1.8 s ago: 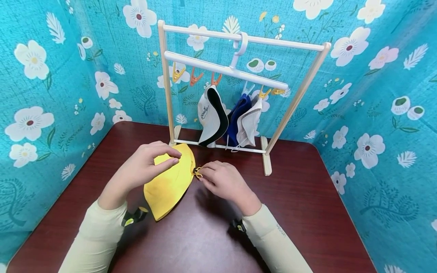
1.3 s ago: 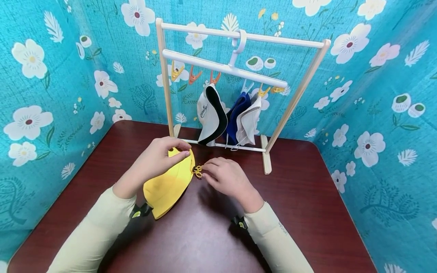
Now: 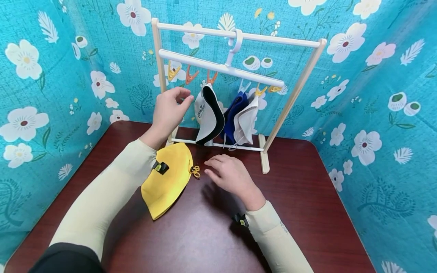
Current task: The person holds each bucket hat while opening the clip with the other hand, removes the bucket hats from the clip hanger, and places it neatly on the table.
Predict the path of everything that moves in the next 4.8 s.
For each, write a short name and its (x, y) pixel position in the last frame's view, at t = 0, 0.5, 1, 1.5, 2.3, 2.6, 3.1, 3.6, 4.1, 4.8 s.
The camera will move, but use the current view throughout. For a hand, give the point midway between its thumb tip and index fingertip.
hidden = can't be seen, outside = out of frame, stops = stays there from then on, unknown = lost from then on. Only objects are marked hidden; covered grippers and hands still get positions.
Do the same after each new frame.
left hand: (196, 94) (202, 82) (208, 77) (214, 73) (218, 76) (220, 77) (222, 79) stops
right hand: (208, 168) (207, 169) (208, 168) (210, 167) (220, 155) (223, 145) (222, 137) (221, 132) (220, 127) (218, 131)

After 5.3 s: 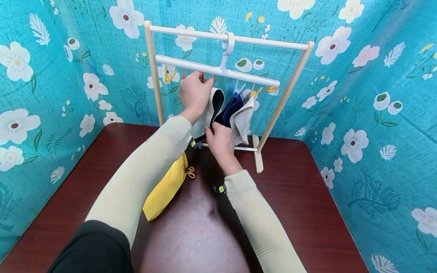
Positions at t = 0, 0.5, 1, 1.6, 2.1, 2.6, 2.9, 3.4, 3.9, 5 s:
light gray bucket hat with black lining: (210, 114) (209, 115) (210, 116) (211, 118) (211, 119) (212, 121) (213, 123) stops
right hand: (212, 131) (215, 131) (218, 132) (220, 133) (220, 135) (223, 136) (223, 137) (224, 138) stops

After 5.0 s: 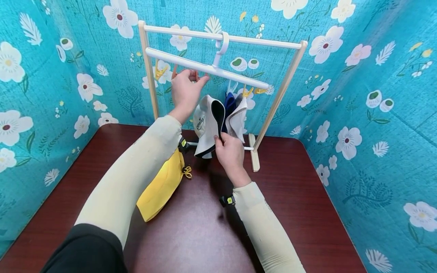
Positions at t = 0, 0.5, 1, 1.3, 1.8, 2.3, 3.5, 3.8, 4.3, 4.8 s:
left hand: (208, 77) (204, 84) (200, 90) (198, 92) (195, 100) (192, 112) (196, 149) (200, 154) (206, 161) (205, 165)

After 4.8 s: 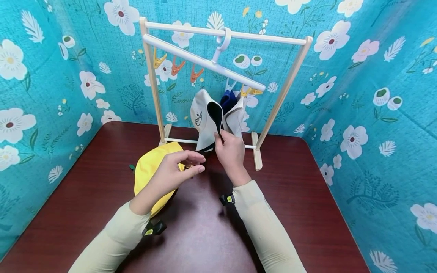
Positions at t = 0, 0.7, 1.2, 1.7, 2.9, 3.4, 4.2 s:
light gray bucket hat with black lining: (206, 120) (202, 126) (198, 132) (194, 138) (191, 149) (193, 154) (187, 163)
left hand: (207, 164) (194, 155) (193, 154) (193, 154) (185, 150) stops
right hand: (220, 136) (218, 138) (216, 143) (213, 147) (210, 156) (206, 158) (206, 166)

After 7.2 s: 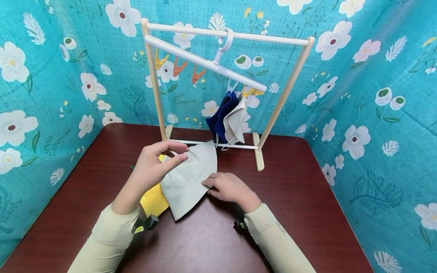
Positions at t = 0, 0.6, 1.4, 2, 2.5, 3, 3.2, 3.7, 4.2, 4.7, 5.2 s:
left hand: (190, 154) (191, 154) (191, 154) (191, 154) (196, 151) (201, 140) (202, 135) (216, 117) (227, 105) (227, 96) (225, 87)
right hand: (210, 188) (213, 187) (218, 179) (221, 175) (221, 172) (221, 171) (222, 169) (224, 167) stops

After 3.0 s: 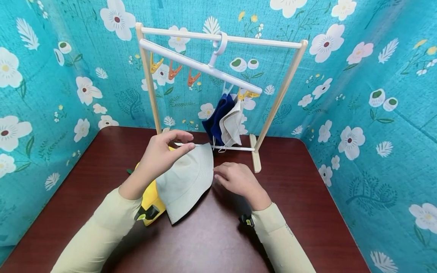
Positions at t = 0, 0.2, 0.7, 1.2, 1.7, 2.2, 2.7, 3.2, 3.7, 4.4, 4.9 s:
left hand: (196, 143) (197, 138) (211, 120) (222, 108) (221, 99) (220, 90) (223, 87) (228, 85) (232, 87) (232, 88) (232, 90)
right hand: (217, 173) (218, 172) (220, 169) (222, 169) (222, 168) (223, 167) (223, 164) (225, 161) (227, 159) (226, 154) (221, 139)

